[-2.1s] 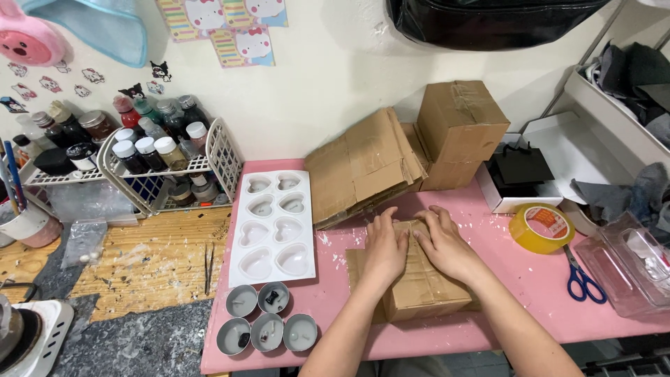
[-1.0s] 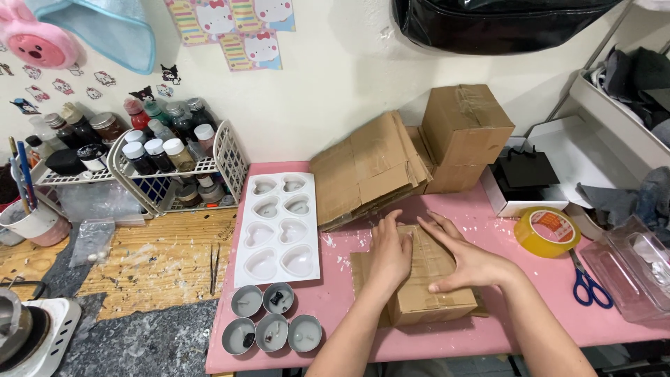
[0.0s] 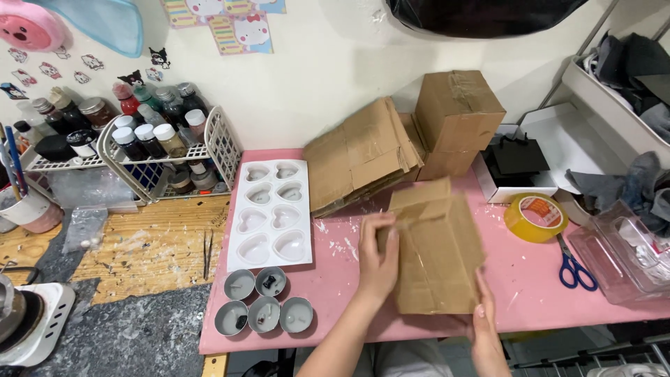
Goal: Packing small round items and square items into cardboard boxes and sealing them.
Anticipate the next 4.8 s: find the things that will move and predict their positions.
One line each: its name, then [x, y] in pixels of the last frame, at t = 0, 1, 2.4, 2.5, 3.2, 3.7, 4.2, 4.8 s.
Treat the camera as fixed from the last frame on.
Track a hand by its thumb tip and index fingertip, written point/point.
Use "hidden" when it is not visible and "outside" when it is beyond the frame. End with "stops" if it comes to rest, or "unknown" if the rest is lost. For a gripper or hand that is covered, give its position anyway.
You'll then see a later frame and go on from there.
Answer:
small brown cardboard box: [434, 251] [424, 243] [431, 253] [431, 254] [432, 261] [432, 261] [439, 253] [455, 243]
round gray candle tin: [296, 315] [296, 315] [296, 315] [296, 315] [290, 327] [413, 237] [406, 252] [438, 238]
left hand: [394, 231]/[391, 222] [415, 271]/[399, 246] [420, 288]/[421, 268] [422, 302]/[419, 265] [272, 319]/[274, 305] [347, 308]/[338, 280] [398, 287]/[379, 258] [413, 287]/[393, 250]
right hand: [474, 301]/[471, 273] [447, 241]/[466, 202] [433, 219]/[433, 208] [433, 218]/[430, 198] [294, 349]/[293, 298] [420, 256]/[416, 213] [407, 267]/[397, 231] [509, 168]/[535, 145]

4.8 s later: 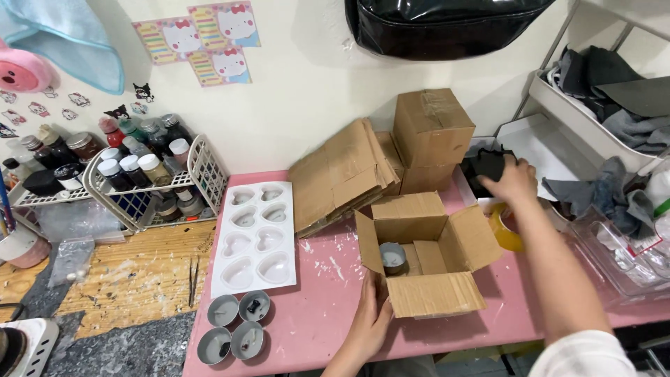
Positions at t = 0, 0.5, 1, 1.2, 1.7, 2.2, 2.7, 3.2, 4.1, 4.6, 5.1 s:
small brown cardboard box: [421, 254] [426, 254] [446, 250] [417, 236] stops
small black paper gift bag: [492, 168] [481, 171] [501, 170] [445, 254] [333, 287] [315, 277] [330, 271] stops
left hand: [390, 300]/[370, 265] [391, 306]/[370, 265] [403, 311]/[390, 271] [393, 305]/[380, 270] [350, 314]/[316, 268] [284, 300]/[268, 269] [269, 221]/[254, 201] [273, 227]/[259, 201] [260, 215]/[261, 204] [259, 210]/[264, 206] [250, 212]/[254, 209]
right hand: [482, 179]/[505, 155] [490, 175]/[495, 176] [547, 193]/[546, 190] [496, 274]/[497, 262] [351, 313]/[350, 278] [317, 257]/[314, 245] [287, 203]/[298, 203] [274, 202]/[282, 201] [276, 199]/[281, 196] [273, 202]/[276, 200] [268, 213]/[275, 203]

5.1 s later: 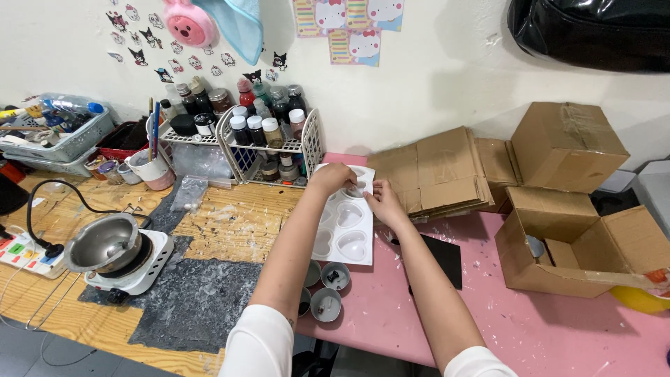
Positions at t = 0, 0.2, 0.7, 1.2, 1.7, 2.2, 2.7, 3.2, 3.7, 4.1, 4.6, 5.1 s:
small black paper gift bag: [443, 261] [443, 261] [443, 261] [443, 261] [452, 267] [457, 261] [457, 274] [462, 281] [462, 317] [454, 325] [463, 280] [458, 269]
gray heart-shaped wax piece: [356, 190] [355, 191] [374, 170] [422, 250] [469, 245] [486, 249] [475, 265] [474, 257] [463, 265] [468, 261] [496, 253] [491, 260]
left hand: [348, 187]/[352, 185] [347, 186]/[350, 181] [370, 164]/[365, 166] [411, 241]/[410, 242] [443, 282]/[419, 254] [433, 265]/[436, 236] [446, 294]/[450, 280] [443, 310]/[453, 303] [447, 333]/[470, 325] [449, 352]/[452, 286] [447, 294]/[450, 283] [435, 291]/[438, 278]
right hand: [365, 192]/[373, 184] [365, 199]/[372, 186] [385, 180]/[387, 170] [424, 258]/[419, 243] [475, 248]/[469, 241] [491, 253]/[490, 244] [477, 268]/[482, 257] [474, 265]/[478, 254] [465, 273]/[468, 260] [468, 266]/[471, 256] [498, 254]/[498, 248] [492, 262]/[496, 254]

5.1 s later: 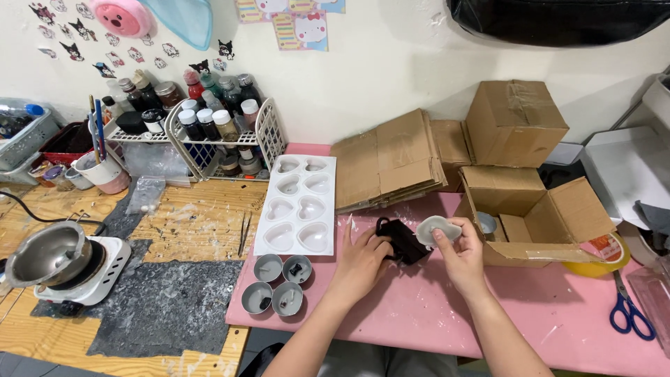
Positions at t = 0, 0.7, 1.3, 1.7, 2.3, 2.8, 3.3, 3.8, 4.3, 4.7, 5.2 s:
small brown cardboard box: [520, 220] [520, 220] [520, 220] [520, 220] [520, 220] [520, 220] [520, 220] [520, 220] [520, 220] [505, 236] [483, 246]
small black paper gift bag: [403, 242] [389, 254] [382, 269] [394, 269] [394, 290] [397, 289] [394, 292] [402, 279] [565, 197] [533, 217] [485, 245]
gray heart-shaped wax piece: [438, 231] [429, 241] [404, 289] [403, 285] [388, 315] [408, 292] [392, 290] hidden hidden hidden hidden
left hand: [386, 266]/[388, 253] [390, 227]/[388, 227] [371, 221]/[374, 223] [394, 249]/[392, 230] [387, 287]/[379, 286] [383, 308]/[377, 281] [394, 308]/[386, 282] [394, 282]/[397, 271] [483, 238]/[476, 205] [466, 263]/[460, 256] [442, 286]/[437, 276]
right hand: [437, 233]/[441, 225] [434, 235]/[429, 230] [409, 294]/[405, 283] [411, 295]/[406, 276] [400, 321]/[398, 310] [420, 305]/[408, 288] [398, 293]/[398, 280] [422, 298]/[417, 254] [585, 208]/[610, 185] [549, 212]/[563, 192] [497, 233]/[503, 213]

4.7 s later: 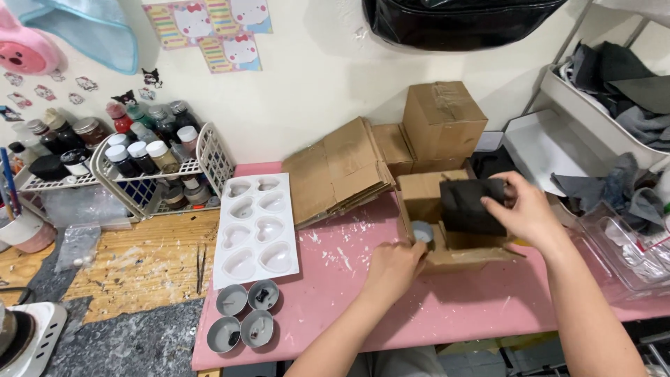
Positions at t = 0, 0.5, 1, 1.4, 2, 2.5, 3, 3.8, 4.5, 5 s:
small brown cardboard box: [452, 228] [435, 241] [439, 241] [441, 241] [437, 227] [440, 211] [447, 205] stops
small black paper gift bag: [473, 206] [438, 239] [436, 245] [447, 210] stops
small black paper gift bag: [492, 164] [492, 164] [492, 164] [492, 164] [491, 164] [529, 145] [400, 286] [310, 284] stops
left hand: [423, 259]/[417, 254] [405, 286]/[399, 277] [412, 286]/[403, 277] [420, 282]/[409, 270] [421, 270]/[417, 257] [427, 278]/[418, 233] [369, 275]/[378, 245] [255, 244]/[239, 236] [233, 193]/[225, 199] [230, 190]/[228, 198]
right hand: [485, 200]/[494, 180] [446, 225]/[449, 206] [445, 234]/[447, 218] [447, 226]/[446, 212] [498, 173]/[489, 168] [546, 162]/[548, 156] [443, 294]/[440, 298] [291, 221]/[288, 209] [247, 203]/[243, 195] [249, 205]/[243, 191]

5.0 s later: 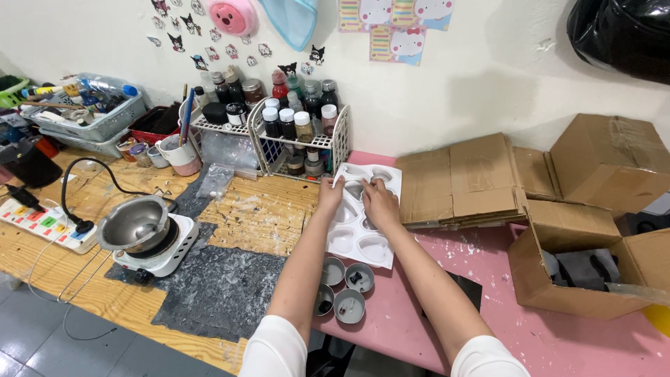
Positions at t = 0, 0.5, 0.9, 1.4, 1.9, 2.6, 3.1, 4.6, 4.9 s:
small black paper gift bag: [464, 293] [464, 293] [464, 293] [464, 293] [464, 293] [477, 331] [477, 313] [501, 320] [621, 266]
gray heart-shaped wax piece: [354, 191] [354, 190] [353, 186] [372, 169] [449, 253] [482, 279] [507, 289] hidden hidden
left hand: [342, 175]/[337, 181] [345, 176]/[338, 176] [345, 177]/[337, 175] [344, 188]/[335, 183] [426, 268]/[424, 258] [446, 317]/[442, 301] [442, 309]/[448, 300] [480, 313]/[479, 305] [553, 287]/[540, 255]
right hand: [363, 195]/[361, 180] [360, 197]/[361, 182] [351, 192]/[354, 184] [380, 162]/[377, 162] [463, 253]/[453, 247] [492, 283]/[487, 274] [517, 296]/[520, 284] [509, 330]/[499, 296] outside

